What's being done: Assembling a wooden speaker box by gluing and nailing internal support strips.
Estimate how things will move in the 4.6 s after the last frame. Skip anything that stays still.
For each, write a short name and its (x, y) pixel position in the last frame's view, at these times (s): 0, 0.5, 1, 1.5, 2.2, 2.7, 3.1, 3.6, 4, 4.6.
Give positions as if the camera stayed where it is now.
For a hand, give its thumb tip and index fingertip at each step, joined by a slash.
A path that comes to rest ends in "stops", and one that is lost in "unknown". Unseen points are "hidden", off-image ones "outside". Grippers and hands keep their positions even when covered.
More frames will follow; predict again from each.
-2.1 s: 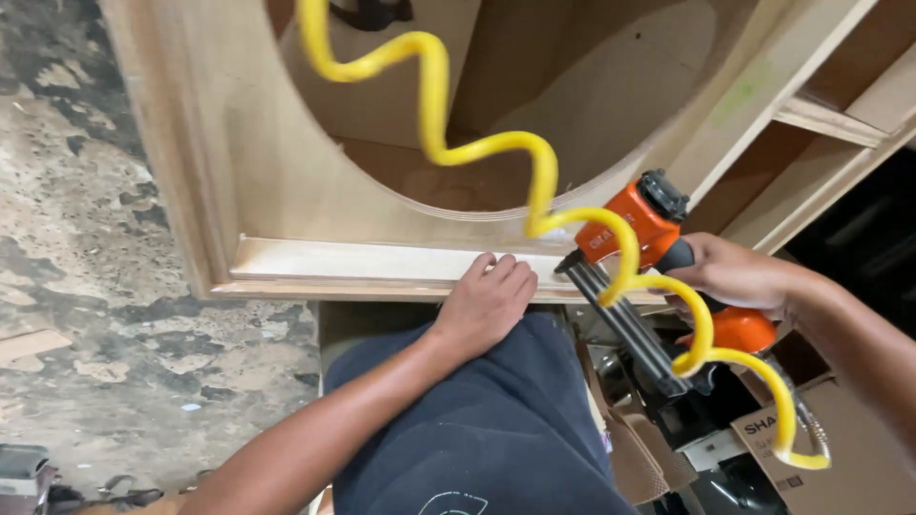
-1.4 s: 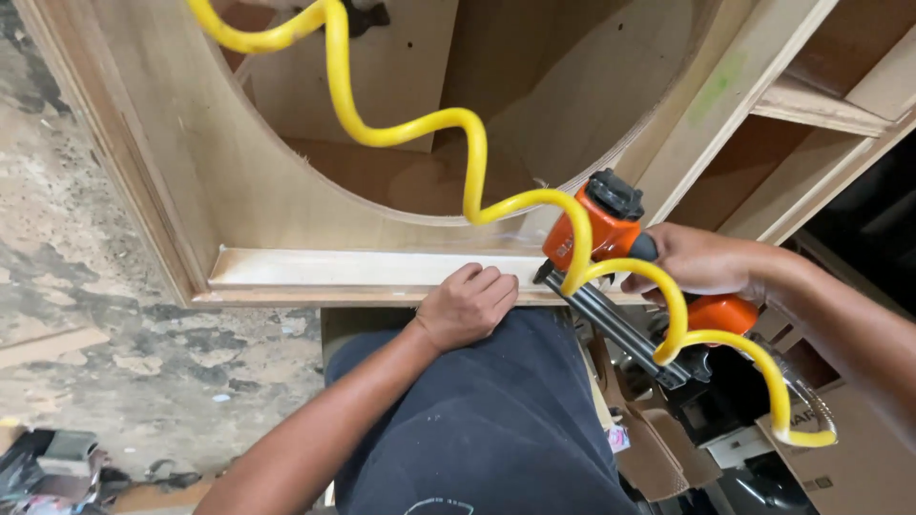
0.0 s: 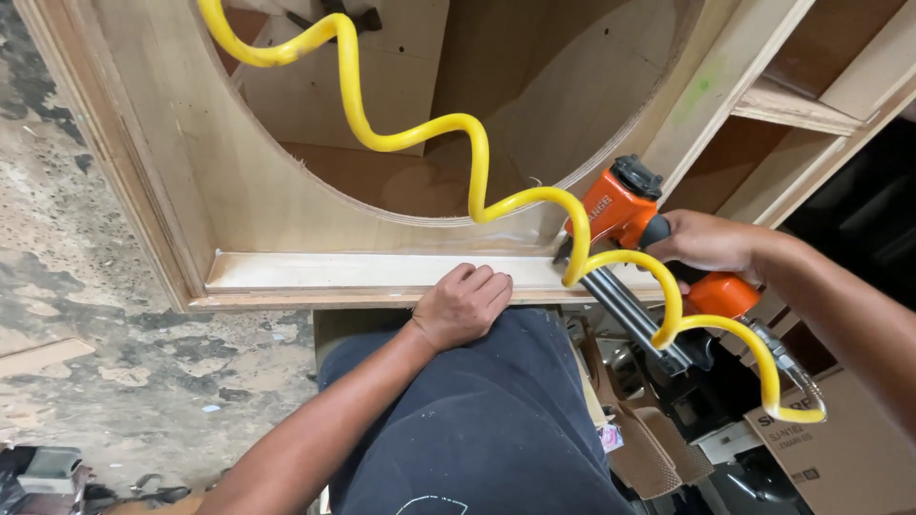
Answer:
orange pneumatic nail gun with yellow hose: (647, 255) (624, 249) (575, 250) (527, 243) (471, 230) (459, 228) (452, 235) (458, 239) (480, 232) (402, 228)
left hand: (498, 285)/(500, 289) (473, 302)/(454, 310) (220, 241)/(190, 216) (213, 244)/(186, 213) (210, 258)/(177, 220) (217, 254)/(182, 219) (221, 257)/(185, 221) (221, 258)/(190, 222) (218, 258)/(187, 223) (202, 269)/(181, 228)
right hand: (648, 269)/(653, 272) (624, 259)/(620, 269) (579, 264)/(582, 262) (526, 259)/(545, 257) (477, 252)/(477, 250) (460, 252)/(461, 246) (454, 264)/(455, 258) (463, 270)/(468, 265) (485, 256)/(485, 251) (403, 261)/(412, 262)

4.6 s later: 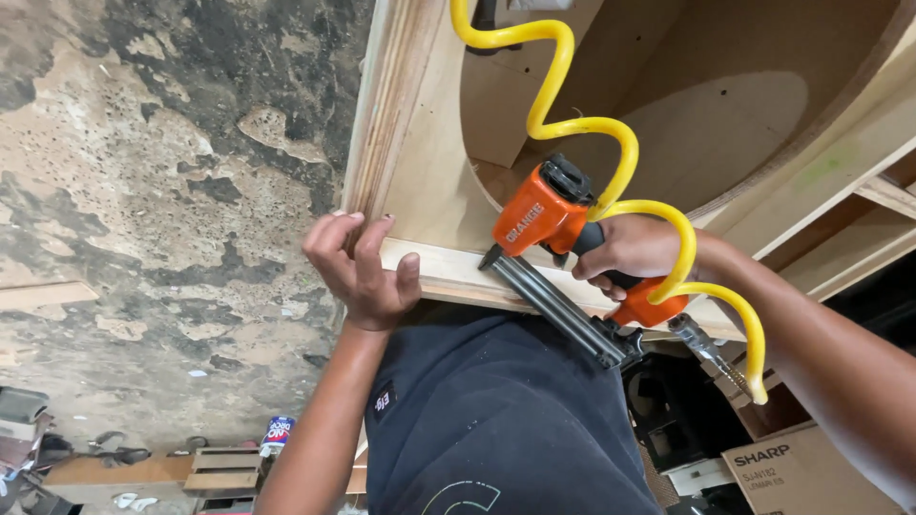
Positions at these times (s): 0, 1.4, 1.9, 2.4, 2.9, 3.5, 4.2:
orange pneumatic nail gun with yellow hose: (572, 250) (788, 318) (780, 463) (677, 497) outside (389, 404) (200, 281)
left hand: (416, 262)/(388, 220) (312, 353)/(284, 343) outside/(671, 481) outside (271, 514)/(353, 499) (206, 441)/(263, 406) outside
right hand: (569, 280)/(577, 282) (771, 313)/(774, 308) (759, 440)/(766, 424) (659, 455)/(655, 463) outside outside/(341, 452) outside

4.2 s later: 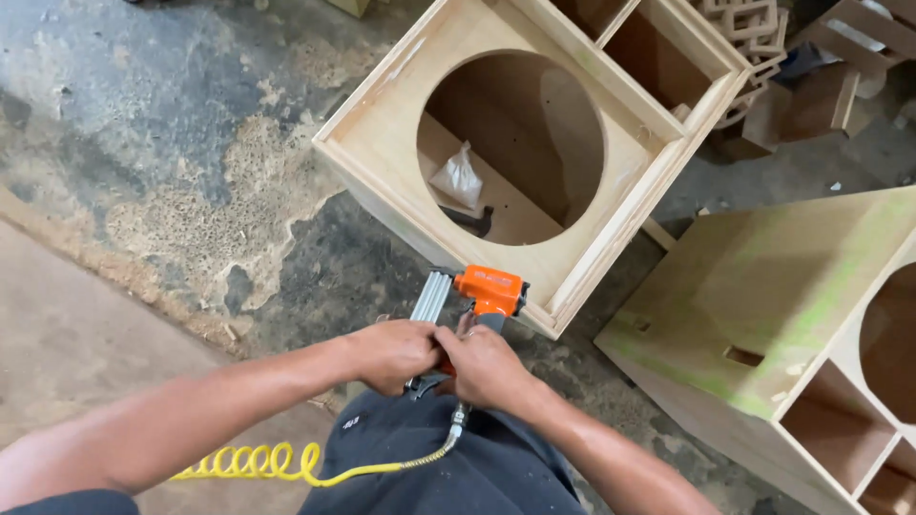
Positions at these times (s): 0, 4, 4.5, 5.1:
left hand: (405, 379)/(425, 360) outside unknown

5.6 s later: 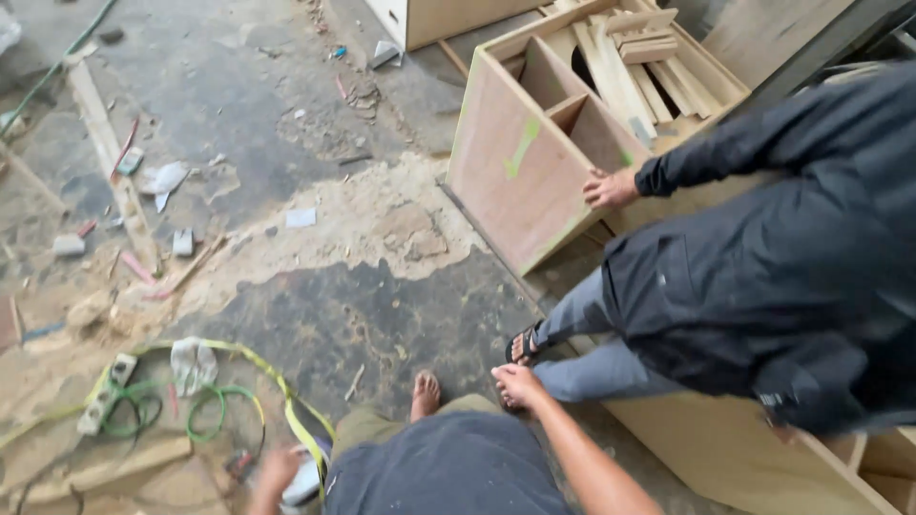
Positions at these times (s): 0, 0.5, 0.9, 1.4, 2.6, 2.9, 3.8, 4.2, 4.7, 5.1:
long plywood strip: hidden (597, 78) (597, 78) (597, 78) (597, 78) (597, 78) (592, 73) (592, 70) (591, 55) outside
long plywood strip: hidden (618, 79) (618, 79) (618, 79) (618, 79) (617, 78) (609, 75) (610, 71) (605, 50) outside
silver strip of brad nails: (641, 132) (641, 132) (641, 132) (641, 132) (665, 149) (659, 138) stops
right hand: (488, 371)/(490, 372) (477, 216)/(484, 222) (554, 112)/(562, 118) (644, 140)/(663, 130) (686, 136)/(687, 136) (614, 100)/(639, 95) (596, 94)/(624, 84) (606, 95)/(626, 78) (608, 71)/(613, 72) (562, 10)/(562, 19)

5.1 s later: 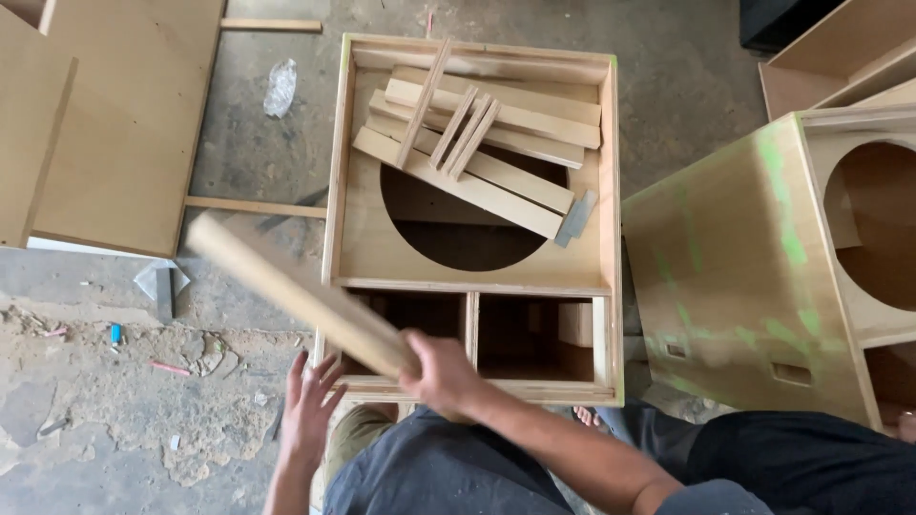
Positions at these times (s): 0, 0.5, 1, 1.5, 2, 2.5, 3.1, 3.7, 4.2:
long plywood strip: (318, 318) (243, 439) outside outside outside outside outside outside outside
long plywood strip: (329, 303) (256, 428) outside outside outside outside outside outside outside
left hand: (309, 373)/(309, 353) (254, 425)/(265, 418) outside outside outside outside outside outside outside
right hand: (398, 370)/(399, 347) (331, 480)/(336, 422) outside outside outside outside outside outside outside

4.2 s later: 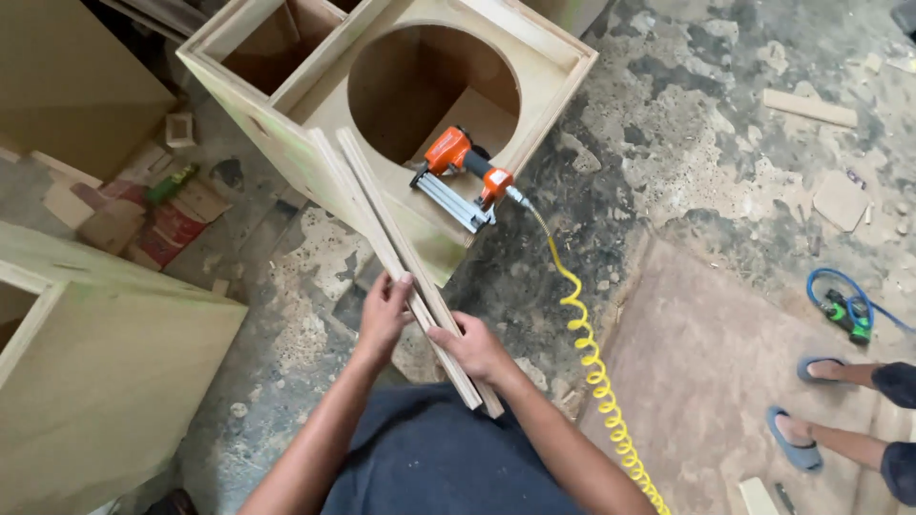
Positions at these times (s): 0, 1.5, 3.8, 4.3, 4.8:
long plywood strip: (392, 267) (246, 121) hidden outside outside
long plywood strip: (419, 272) outside outside stops
white plastic bag of glue: hidden (421, 122) (401, 75) outside outside
left hand: (409, 274)/(398, 266) (221, 130)/(235, 118) unknown
right hand: (426, 329)/(433, 329) (526, 50)/(529, 53) (392, 89)/(416, 96) outside outside

